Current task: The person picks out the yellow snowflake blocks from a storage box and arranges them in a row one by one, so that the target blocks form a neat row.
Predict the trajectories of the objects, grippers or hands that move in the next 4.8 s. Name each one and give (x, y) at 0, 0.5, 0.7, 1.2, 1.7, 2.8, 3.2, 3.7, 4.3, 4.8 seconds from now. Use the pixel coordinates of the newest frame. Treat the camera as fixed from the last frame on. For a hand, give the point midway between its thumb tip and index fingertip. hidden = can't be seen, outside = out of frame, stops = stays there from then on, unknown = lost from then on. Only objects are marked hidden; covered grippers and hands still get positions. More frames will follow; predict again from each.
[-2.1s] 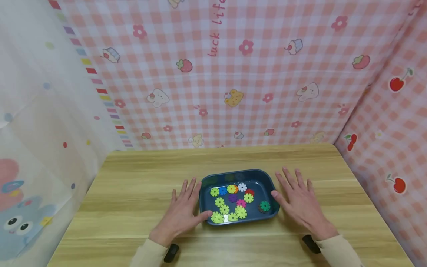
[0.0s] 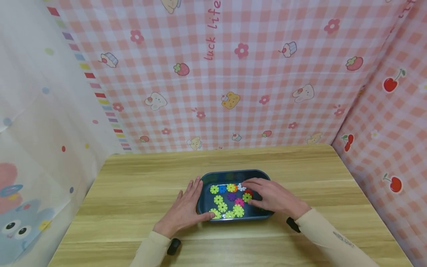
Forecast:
right hand: (242, 191) (242, 193) (242, 194) (242, 195) (243, 197) (242, 197) (237, 198) stops

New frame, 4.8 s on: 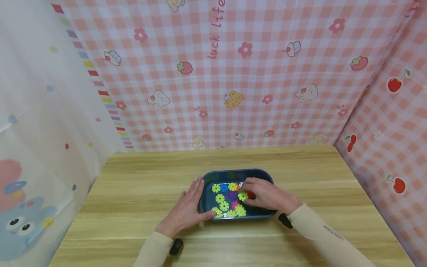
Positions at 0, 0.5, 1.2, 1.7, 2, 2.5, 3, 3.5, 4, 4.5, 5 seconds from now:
yellow snowflake block: (243, 196) (238, 203) (222, 228) (212, 243) (208, 251) stops
right hand: (239, 196) (235, 203) (219, 226) (208, 240) (205, 246) (203, 250) (204, 250) (207, 248) (223, 223) (236, 203) (234, 205)

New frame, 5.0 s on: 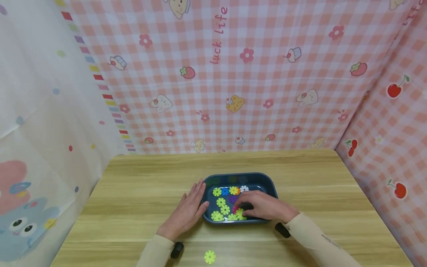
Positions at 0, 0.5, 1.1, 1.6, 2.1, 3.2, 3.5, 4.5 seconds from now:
yellow snowflake block: (241, 214) (240, 213) (237, 206) (237, 206) (238, 205) (237, 204) (237, 210) (231, 229)
right hand: (235, 208) (235, 210) (234, 200) (234, 204) (233, 203) (234, 203) (233, 209) (228, 226)

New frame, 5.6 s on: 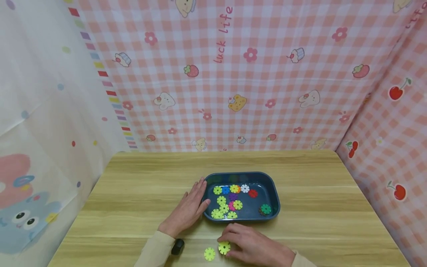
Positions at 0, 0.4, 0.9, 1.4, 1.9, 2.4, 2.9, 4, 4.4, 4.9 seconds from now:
right hand: (220, 244) (219, 247) (218, 251) (219, 250) (225, 230) (233, 192) (232, 183) (230, 187) (230, 191) (229, 192)

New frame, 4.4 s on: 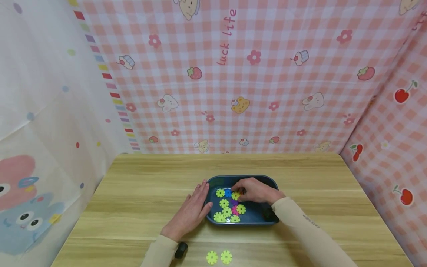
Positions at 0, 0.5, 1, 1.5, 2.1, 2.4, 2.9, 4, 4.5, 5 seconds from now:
yellow snowflake block: (236, 196) (236, 196) (235, 197) (234, 196) (236, 190) (236, 191) (239, 200) (241, 232) (241, 244) (239, 250)
right hand: (233, 193) (232, 194) (231, 196) (231, 195) (233, 189) (233, 190) (235, 199) (238, 230) (237, 240) (235, 247)

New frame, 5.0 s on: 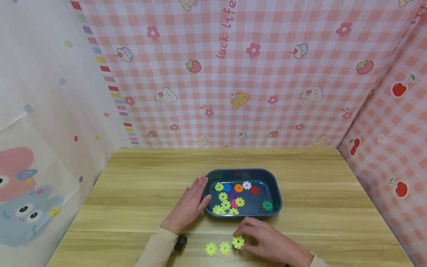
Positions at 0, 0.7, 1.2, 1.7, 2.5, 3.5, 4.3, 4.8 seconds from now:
right hand: (234, 238) (232, 243) (232, 244) (233, 244) (239, 218) (235, 198) stops

